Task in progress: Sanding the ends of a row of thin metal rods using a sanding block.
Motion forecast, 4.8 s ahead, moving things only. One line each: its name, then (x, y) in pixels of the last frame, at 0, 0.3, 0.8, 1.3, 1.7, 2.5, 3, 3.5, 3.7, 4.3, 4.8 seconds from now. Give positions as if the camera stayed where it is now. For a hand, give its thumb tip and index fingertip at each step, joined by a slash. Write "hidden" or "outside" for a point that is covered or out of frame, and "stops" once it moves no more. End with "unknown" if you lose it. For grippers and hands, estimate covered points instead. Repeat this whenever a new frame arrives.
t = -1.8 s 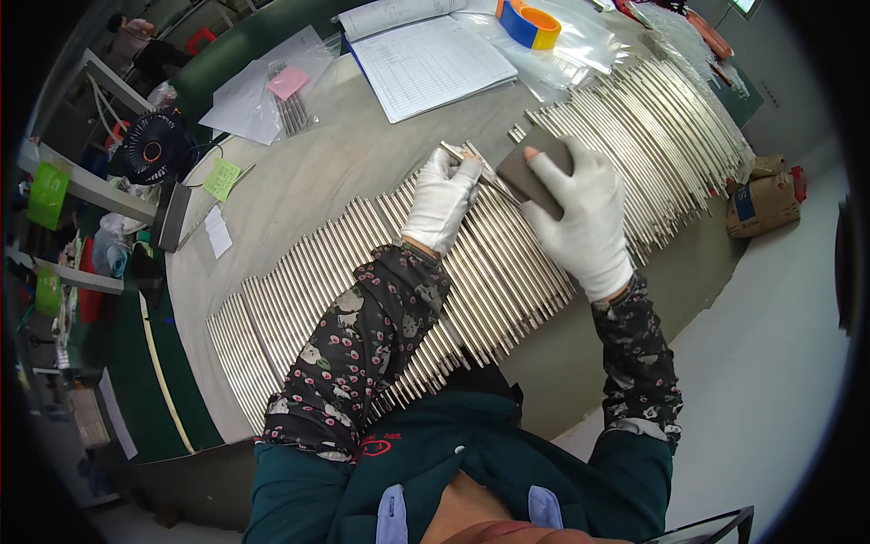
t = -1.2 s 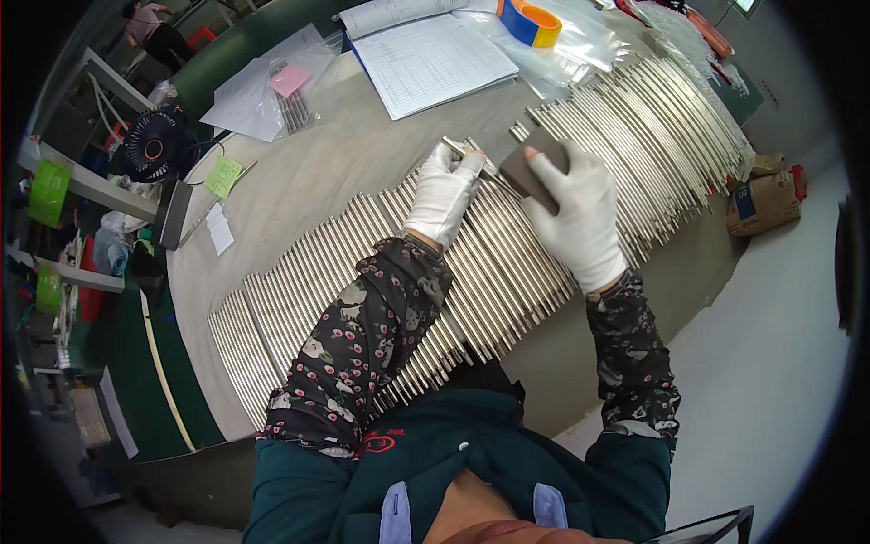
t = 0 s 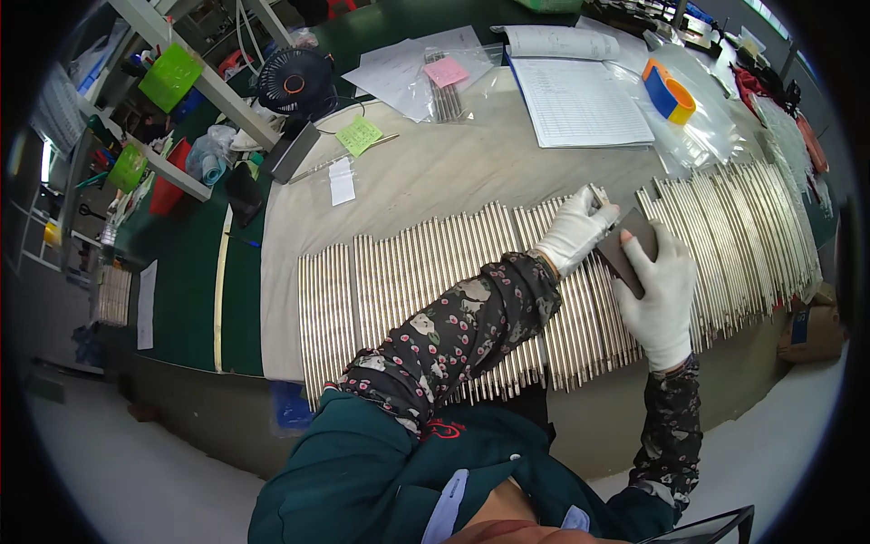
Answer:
dark sanding block: (627, 248) (638, 234) (648, 244) (705, 273) (702, 342) (700, 376) (695, 370) (691, 365) (694, 362) (662, 326) (656, 330)
thin metal rod: (613, 248) (619, 251) (623, 251) (625, 257) (627, 263) (633, 270) (643, 267) (651, 264) stops
row of thin metal rods: (469, 292) (469, 292) (469, 292) (469, 292) (469, 292) (514, 286) (518, 288) (518, 288) (520, 298) (512, 299) (513, 299)
left hand: (615, 207)/(610, 210) (606, 201)/(600, 203) (604, 199)/(597, 201) (603, 195)/(595, 199) (615, 197)/(599, 195) (567, 395)/(616, 350) (586, 385)/(635, 336) (584, 377)/(638, 332) (591, 261)/(632, 230) (573, 194)/(561, 180) (581, 197)/(571, 189)
right hand: (643, 265)/(655, 222) (630, 268)/(643, 225) (638, 279)/(651, 239) (688, 292)/(718, 259) (683, 360)/(716, 330) (677, 397)/(719, 367) (671, 392)/(714, 360) (668, 386)/(712, 354) (667, 383)/(712, 348) (642, 351)/(675, 310) (633, 359)/(665, 315)

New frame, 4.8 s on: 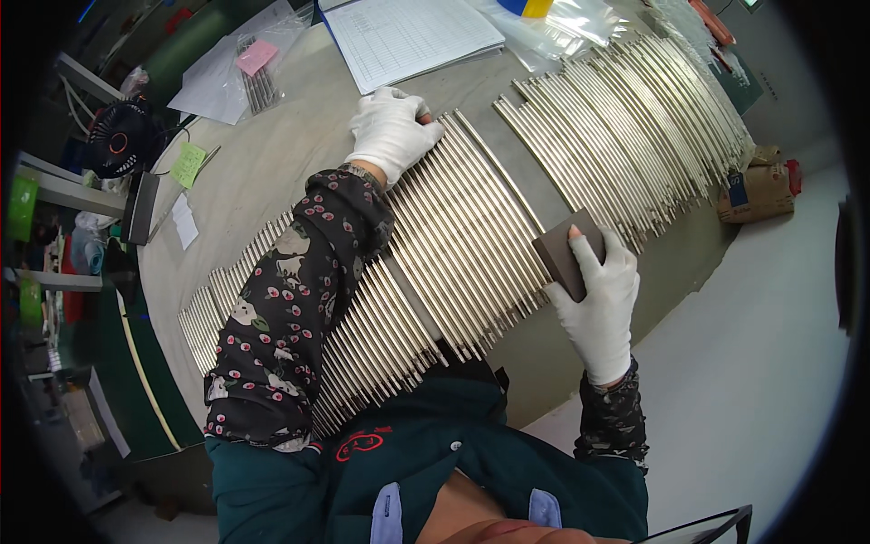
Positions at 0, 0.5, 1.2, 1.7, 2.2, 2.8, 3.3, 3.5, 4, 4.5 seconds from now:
dark sanding block: (568, 252) (564, 251) (561, 251) (563, 251) (527, 213) (502, 200) (520, 198) (507, 210) (613, 234) (625, 287)
thin metal rod: (515, 194) (515, 194) (515, 194) (515, 194) (515, 194) (515, 194) (515, 194) (515, 194) (515, 194) (540, 217)
thin metal rod: hidden (502, 197) (502, 197) (503, 184) (491, 183) (477, 177) (484, 183) (483, 184) (500, 195) (511, 207)
left hand: (435, 131)/(423, 125) (436, 123)/(423, 122) (441, 126)/(423, 119) (453, 106)/(444, 105) (455, 121)/(456, 118) (454, 121)/(454, 118) (453, 123)/(453, 120) (454, 121)/(454, 118) (461, 126)/(438, 108) (514, 259)/(528, 192)
right hand: (552, 290)/(574, 233) (550, 288)/(571, 233) (549, 286)/(569, 233) (550, 285)/(570, 231) (518, 252)/(542, 195) (509, 231)/(522, 181) (512, 237)/(524, 183) (516, 236)/(528, 180) (591, 259)/(625, 214) (602, 311)/(639, 272)

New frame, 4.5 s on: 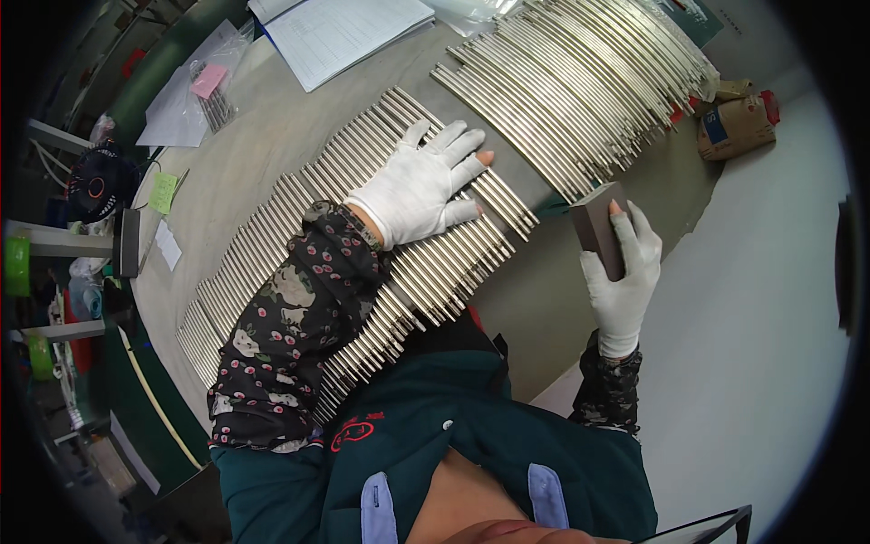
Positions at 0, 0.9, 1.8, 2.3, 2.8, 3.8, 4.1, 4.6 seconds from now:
dark sanding block: (600, 227) (576, 236) (596, 241) (591, 221) (558, 196) (388, 318) (373, 328) (392, 318)
row of thin metal rods: (370, 256) (373, 252) (353, 253) (341, 274) (334, 284) (340, 279) stops
left hand: (480, 218)/(484, 152) (446, 182)/(453, 128) (462, 239)/(464, 171) (367, 358)/(371, 294) (324, 384)/(321, 331) (263, 236)/(254, 214) (271, 231)/(264, 213) (275, 217)/(273, 206)
right hand: (581, 256)/(611, 208) (559, 271)/(576, 221) (590, 268)/(601, 219) (584, 249)/(593, 197) (554, 228)/(559, 173) (416, 356)/(369, 303) (400, 373)/(346, 323) (415, 359)/(368, 308)

